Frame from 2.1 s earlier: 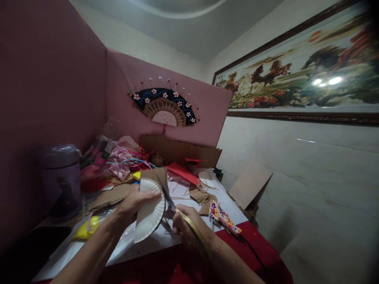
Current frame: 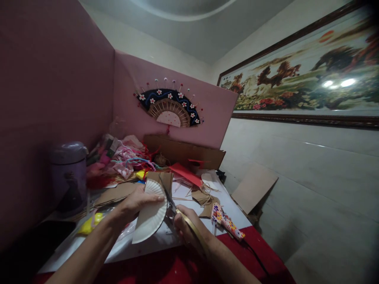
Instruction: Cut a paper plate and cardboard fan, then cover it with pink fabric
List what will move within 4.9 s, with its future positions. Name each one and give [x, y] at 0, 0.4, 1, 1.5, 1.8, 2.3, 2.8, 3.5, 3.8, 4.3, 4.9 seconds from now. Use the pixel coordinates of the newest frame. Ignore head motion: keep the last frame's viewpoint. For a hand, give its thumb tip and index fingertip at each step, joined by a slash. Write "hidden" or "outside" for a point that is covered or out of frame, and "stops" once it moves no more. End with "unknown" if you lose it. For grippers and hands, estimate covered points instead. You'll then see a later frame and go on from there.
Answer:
white half paper plate: [150, 211] [148, 211] [148, 211] [147, 212] [147, 213] [145, 215] [145, 219] [144, 221] [143, 224] [143, 225] [141, 229]
brown cardboard semicircle: [160, 179] [159, 179] [158, 179] [158, 180] [159, 180] [159, 181] [161, 185] [160, 186] [161, 187] [161, 189] hidden
left hand: [164, 199]/[162, 199] [163, 199]/[161, 199] [162, 199]/[159, 198] [162, 202]/[160, 199] [162, 201]/[161, 198] [160, 203]/[159, 200] [161, 209]/[160, 207] [160, 209]/[159, 209] [160, 215]/[160, 212] [160, 216]/[162, 210] [159, 223]/[161, 216]
right hand: [178, 215]/[175, 223] [184, 211]/[175, 230] [178, 212]/[172, 222] [178, 212]/[169, 220] [176, 216]/[168, 222] [171, 222]/[168, 223] [179, 216]/[173, 225] [169, 224]/[169, 224] [180, 214]/[176, 231] [175, 220]/[174, 227] [179, 214]/[176, 227]

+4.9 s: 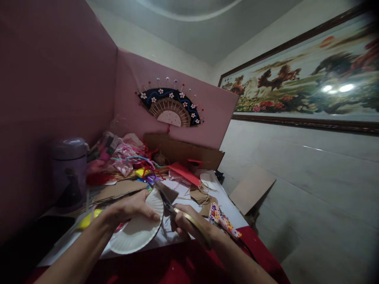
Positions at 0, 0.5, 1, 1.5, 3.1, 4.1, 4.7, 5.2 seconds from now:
gold-handled scissors: [175, 211] [173, 212] [174, 210] [173, 210] [183, 192] [187, 192] [188, 194] [190, 192]
white half paper plate: [140, 226] [138, 227] [136, 228] [136, 232] [164, 202] [164, 192] [168, 197] [164, 191]
left hand: [158, 220]/[160, 214] [157, 223]/[159, 215] [155, 225]/[157, 217] [154, 232]/[160, 217] [168, 196]/[166, 200] [165, 192]/[165, 188] [160, 189]/[154, 184] [155, 186]/[147, 189]
right hand: [178, 211]/[175, 224] [168, 218]/[170, 223] [171, 219]/[174, 222] [171, 217]/[173, 224] [169, 198]/[169, 189] [173, 198]/[178, 187] [176, 194]/[181, 185] [179, 187]/[181, 186]

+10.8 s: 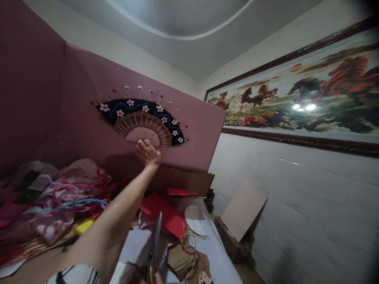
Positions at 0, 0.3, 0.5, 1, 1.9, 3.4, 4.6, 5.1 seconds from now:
gold-handled scissors: hidden hidden [150, 275] outside outside outside [178, 273] [172, 270]
white half paper plate: hidden outside outside outside outside hidden [9, 273] outside
brown cardboard semicircle: [41, 264] [41, 264] [41, 264] [41, 264] [41, 264] outside [143, 245] [136, 256]
left hand: [157, 146]/[148, 140] [148, 167]/[142, 159] [145, 183]/[139, 174] [115, 249]/[110, 261] outside outside outside outside

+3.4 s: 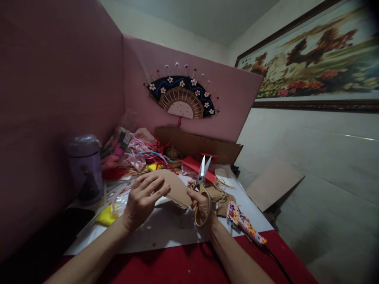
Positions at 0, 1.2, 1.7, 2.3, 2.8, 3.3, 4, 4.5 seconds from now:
gold-handled scissors: [201, 188] [215, 187] [211, 186] [207, 185] [196, 188] [194, 192] [194, 191] [199, 189]
white half paper plate: hidden [134, 170] [123, 178] stops
brown cardboard semicircle: [174, 205] [174, 205] [170, 204] [161, 181] [167, 195] [170, 202] [164, 192] [167, 190]
brown cardboard semicircle: [172, 187] [192, 171] [188, 176] [183, 183] [173, 212] [171, 198] [165, 189] [167, 185]
left hand: [159, 190]/[171, 188] [124, 171]/[126, 169] [165, 206]/[168, 193] [154, 180]/[153, 179] [159, 186]/[154, 190] [164, 192]/[162, 190] [158, 182]/[151, 186] [158, 186]/[157, 185]
right hand: [189, 188]/[191, 182] [202, 182]/[205, 178] unknown

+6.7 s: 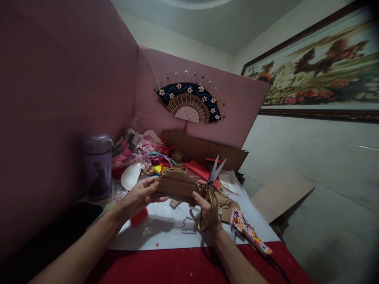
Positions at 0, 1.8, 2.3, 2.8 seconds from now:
brown cardboard semicircle: [176, 186] [177, 198] stops
brown cardboard semicircle: [177, 183] [179, 194] stops
left hand: [160, 183]/[166, 179] [166, 194]/[171, 185] [167, 192]/[168, 188] [165, 191]/[165, 187]

